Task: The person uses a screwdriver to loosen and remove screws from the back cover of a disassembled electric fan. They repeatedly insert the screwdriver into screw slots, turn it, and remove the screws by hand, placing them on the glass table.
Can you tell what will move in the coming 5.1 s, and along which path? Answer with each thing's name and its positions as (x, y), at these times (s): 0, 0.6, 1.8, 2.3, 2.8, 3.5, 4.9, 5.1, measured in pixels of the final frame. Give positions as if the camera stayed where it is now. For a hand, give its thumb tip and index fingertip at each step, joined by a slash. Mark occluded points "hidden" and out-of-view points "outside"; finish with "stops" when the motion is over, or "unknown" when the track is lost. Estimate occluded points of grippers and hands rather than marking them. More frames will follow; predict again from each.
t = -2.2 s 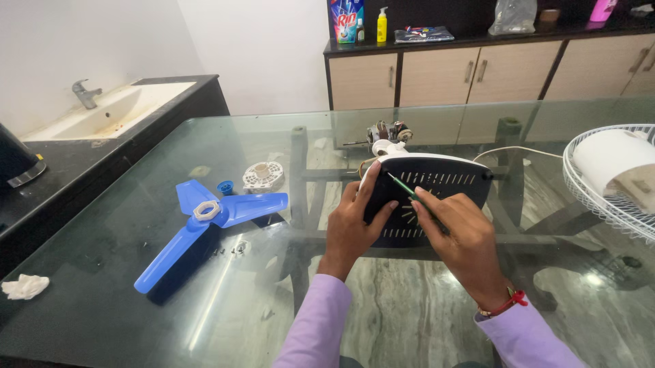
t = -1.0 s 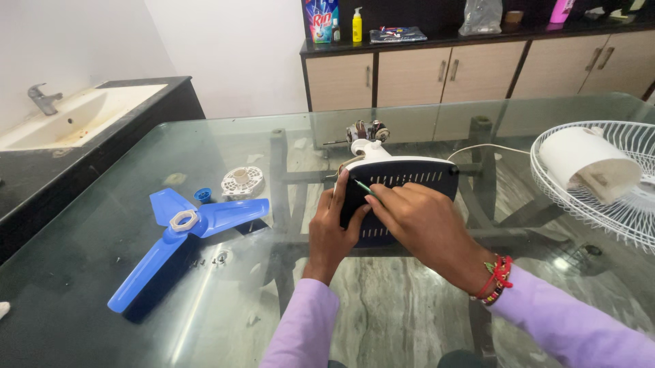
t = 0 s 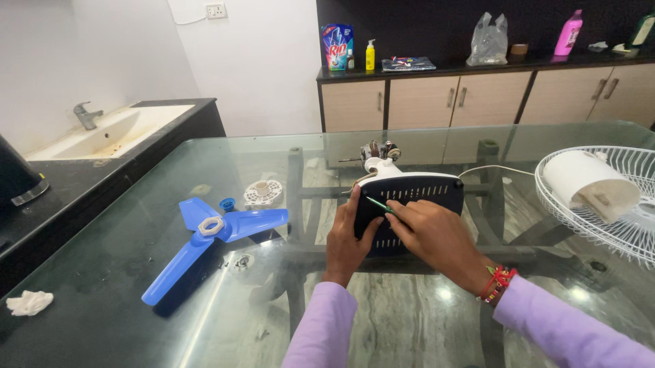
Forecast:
right hand: (390, 220)/(391, 203) (395, 216)/(386, 215) (387, 221)/(384, 213) (383, 220)/(384, 219) (395, 223)/(383, 200) (377, 215)/(386, 220) (382, 219)/(380, 204) (386, 214)/(393, 205)

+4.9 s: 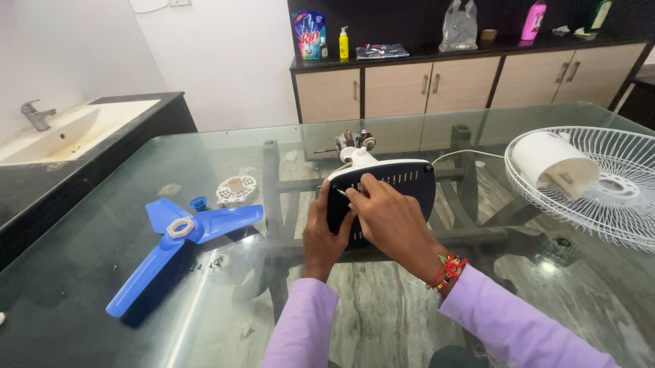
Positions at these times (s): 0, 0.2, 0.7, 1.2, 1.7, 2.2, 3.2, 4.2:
green-handled screwdriver: (348, 195) (362, 198) (368, 204) (361, 212) (359, 211) (356, 210) (352, 206) (348, 196)
right hand: (353, 208)/(351, 192) (357, 202)/(364, 192) (366, 204)/(368, 196) (358, 218)/(361, 207) (354, 217)/(358, 203) (349, 210)/(353, 199) (348, 207)/(352, 200) (363, 214)/(354, 188)

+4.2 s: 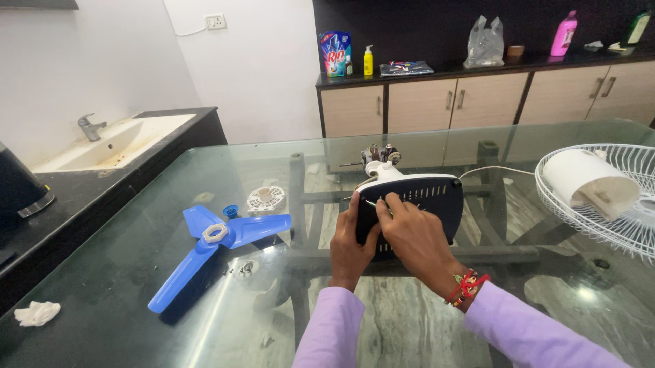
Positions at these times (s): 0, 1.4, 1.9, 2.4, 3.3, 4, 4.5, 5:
right hand: (393, 226)/(384, 201) (378, 235)/(377, 212) (377, 213)/(371, 227) (384, 237)/(386, 211) (383, 215)/(384, 223) (385, 214)/(383, 222) (384, 220)/(389, 215) (377, 215)/(387, 209)

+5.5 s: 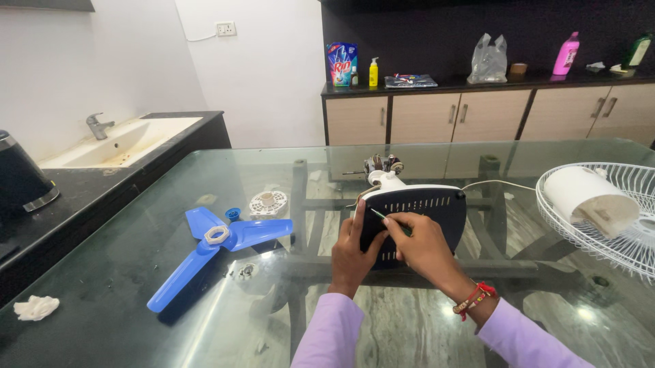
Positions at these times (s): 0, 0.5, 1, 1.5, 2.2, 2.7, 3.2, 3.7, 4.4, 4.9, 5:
green-handled screwdriver: (387, 220) (385, 215) (397, 221) (396, 226) (401, 239) (394, 240) (393, 238) (394, 233) (377, 223) (372, 216) (372, 216)
left hand: (385, 233)/(359, 198) (385, 234)/(359, 199) (385, 233)/(358, 198) (386, 232)/(359, 196) (369, 216)/(357, 200) (368, 215)/(359, 200) (368, 215)/(361, 200) (366, 217)/(360, 198) stops
right hand: (390, 225)/(388, 226) (389, 231)/(388, 213) (393, 226)/(399, 214) (395, 235)/(395, 218) (392, 244)/(396, 231) (389, 250)/(390, 231) (388, 250)/(390, 229) (390, 241)/(391, 223) (373, 226)/(376, 220) (390, 233)/(376, 209) (395, 245)/(377, 212)

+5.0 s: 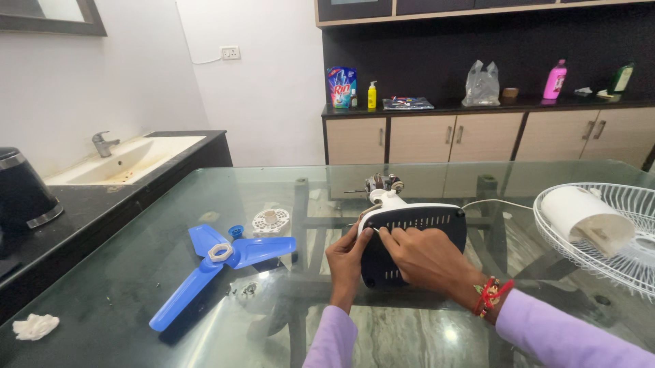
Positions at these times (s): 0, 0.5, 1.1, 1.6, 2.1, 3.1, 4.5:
green-handled screwdriver: (380, 231) (387, 239) (380, 233) (381, 237) (378, 235) (384, 238) (391, 242)
right hand: (403, 260)/(385, 227) (387, 242)/(390, 239) (388, 255)/(387, 234) (382, 243)/(384, 254) (388, 256)/(384, 235) (385, 239)/(378, 254) (391, 243)/(393, 247)

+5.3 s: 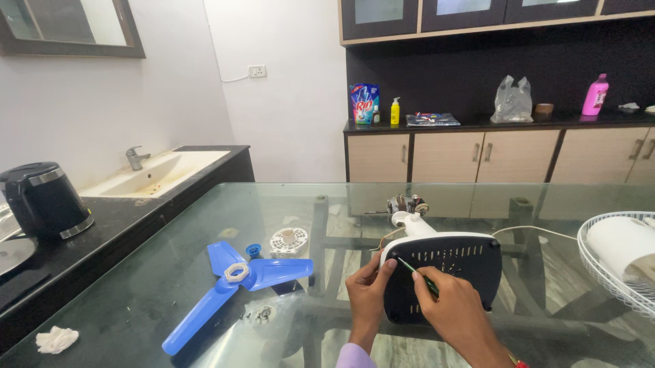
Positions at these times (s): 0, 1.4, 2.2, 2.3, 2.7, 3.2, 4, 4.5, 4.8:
green-handled screwdriver: (417, 273) (414, 273) (403, 263) (403, 264) (416, 274) (406, 264) (410, 267) (408, 265) (402, 264)
right hand: (417, 277)/(419, 277) (414, 274)/(420, 280) (420, 289)/(415, 265) (419, 285)/(413, 263) (411, 271)/(418, 274) (424, 298)/(419, 269) (414, 268)/(413, 284) (408, 267)/(419, 275) (418, 284)/(414, 261)

